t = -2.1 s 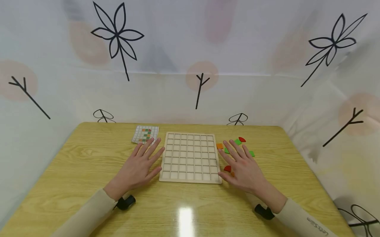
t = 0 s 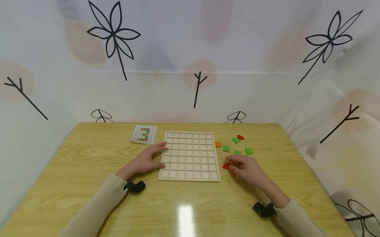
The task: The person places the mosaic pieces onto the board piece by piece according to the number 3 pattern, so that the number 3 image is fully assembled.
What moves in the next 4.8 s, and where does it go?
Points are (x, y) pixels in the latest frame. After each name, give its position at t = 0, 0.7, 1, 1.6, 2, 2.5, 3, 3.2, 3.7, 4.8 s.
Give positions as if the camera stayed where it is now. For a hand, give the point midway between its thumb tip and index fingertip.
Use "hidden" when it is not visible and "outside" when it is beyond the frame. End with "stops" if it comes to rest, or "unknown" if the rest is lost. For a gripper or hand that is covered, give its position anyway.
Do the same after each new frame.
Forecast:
red quarter-circle mosaic piece: (226, 167) (226, 167) (226, 167) (226, 166) (225, 161) (220, 154) (209, 146) (204, 142) (197, 138) (197, 139)
right hand: (233, 163) (232, 169) (231, 170) (230, 167) (229, 163) (223, 156) (211, 148) (206, 145) (199, 140) (199, 141)

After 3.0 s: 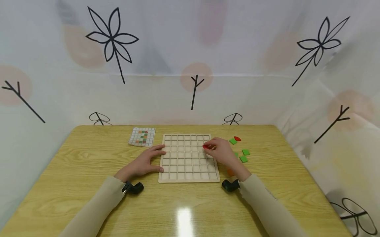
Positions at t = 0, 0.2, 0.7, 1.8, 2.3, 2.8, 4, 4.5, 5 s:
red quarter-circle mosaic piece: (206, 147) (201, 144) (195, 140) (194, 140) stops
right hand: (209, 149) (204, 146) (197, 141) (196, 143) (196, 142) (197, 142) (209, 138) (225, 144) (228, 150)

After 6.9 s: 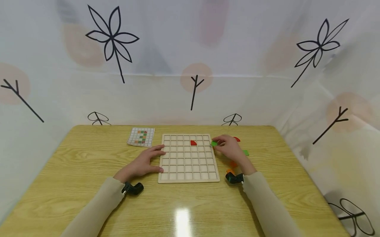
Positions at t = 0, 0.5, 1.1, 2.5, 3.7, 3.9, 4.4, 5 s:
green square mosaic piece: (214, 144) (204, 144) (194, 144) (188, 143) stops
right hand: (219, 144) (210, 144) (199, 144) (195, 142) (196, 140) (197, 139) (209, 139) (220, 145)

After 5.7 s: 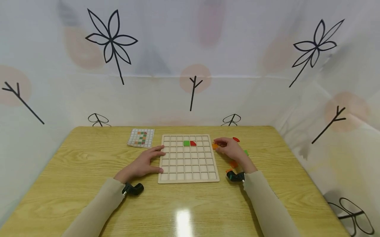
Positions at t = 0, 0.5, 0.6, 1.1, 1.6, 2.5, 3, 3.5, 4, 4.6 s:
orange square mosaic piece: (215, 147) (215, 146) (215, 146) (215, 146) (216, 146) (209, 144) (199, 143) (190, 143) (182, 143) (181, 144)
right hand: (221, 146) (220, 146) (220, 146) (220, 147) (220, 147) (212, 145) (202, 145) (194, 144) (186, 143) (184, 144)

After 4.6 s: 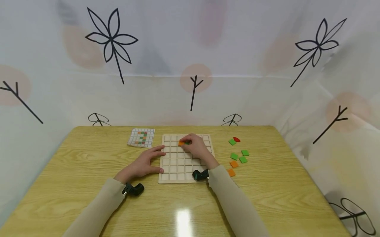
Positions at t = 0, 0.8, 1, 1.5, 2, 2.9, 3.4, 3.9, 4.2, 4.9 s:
right hand: (185, 144) (185, 144) (185, 145) (185, 145) (184, 145) (187, 141) (200, 140) (220, 144) (234, 146) (248, 151)

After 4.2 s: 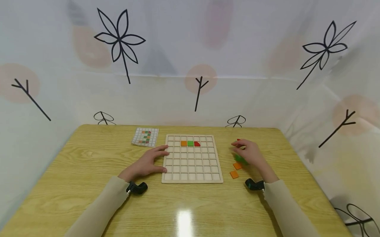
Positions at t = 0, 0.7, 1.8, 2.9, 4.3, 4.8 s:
green square mosaic piece: (249, 154) (249, 154) (248, 155) (245, 150) (204, 149) (199, 150)
right hand: (238, 148) (252, 153) (252, 155) (248, 151) (208, 150) (203, 151)

